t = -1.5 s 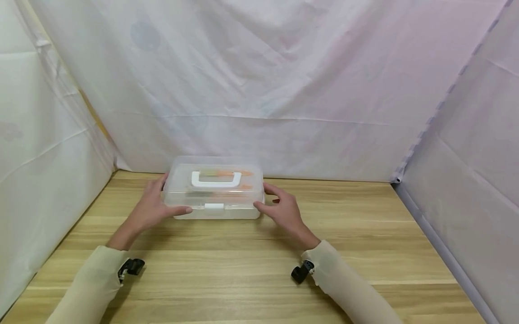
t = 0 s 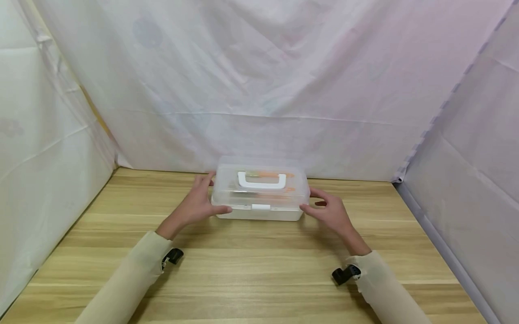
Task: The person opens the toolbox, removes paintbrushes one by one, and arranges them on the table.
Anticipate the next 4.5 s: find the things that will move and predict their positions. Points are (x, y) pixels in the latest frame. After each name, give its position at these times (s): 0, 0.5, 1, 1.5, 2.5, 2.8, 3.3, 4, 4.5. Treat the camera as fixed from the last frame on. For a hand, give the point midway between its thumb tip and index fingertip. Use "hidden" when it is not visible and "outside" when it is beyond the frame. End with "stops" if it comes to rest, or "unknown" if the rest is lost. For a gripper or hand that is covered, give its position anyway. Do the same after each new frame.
right hand: (304, 198) (313, 198) (313, 197) (322, 188) (288, 210) (286, 215) (290, 219) (284, 221) (277, 220)

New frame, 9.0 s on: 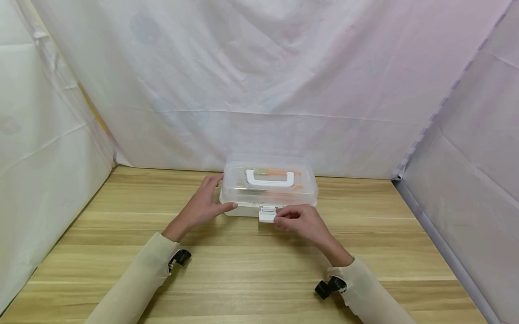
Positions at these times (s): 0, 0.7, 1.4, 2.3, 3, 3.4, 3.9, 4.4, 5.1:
right hand: (275, 222) (275, 227) (309, 196) (322, 183) (312, 191) (309, 194) (308, 195) stops

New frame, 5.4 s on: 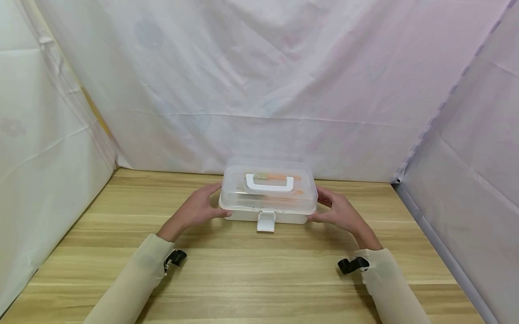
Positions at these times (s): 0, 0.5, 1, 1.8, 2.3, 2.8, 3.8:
left hand: (229, 198) (228, 197) (226, 198) (225, 194) (226, 190) (225, 188) (223, 184)
right hand: (309, 201) (309, 202) (309, 202) (314, 199) (316, 195) (319, 192) (324, 190)

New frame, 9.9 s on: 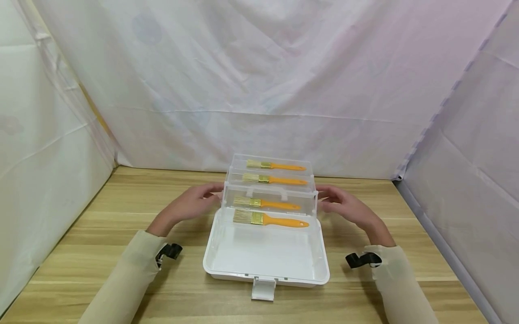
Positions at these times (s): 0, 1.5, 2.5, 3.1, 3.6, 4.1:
left hand: (225, 191) (222, 201) (224, 195) stops

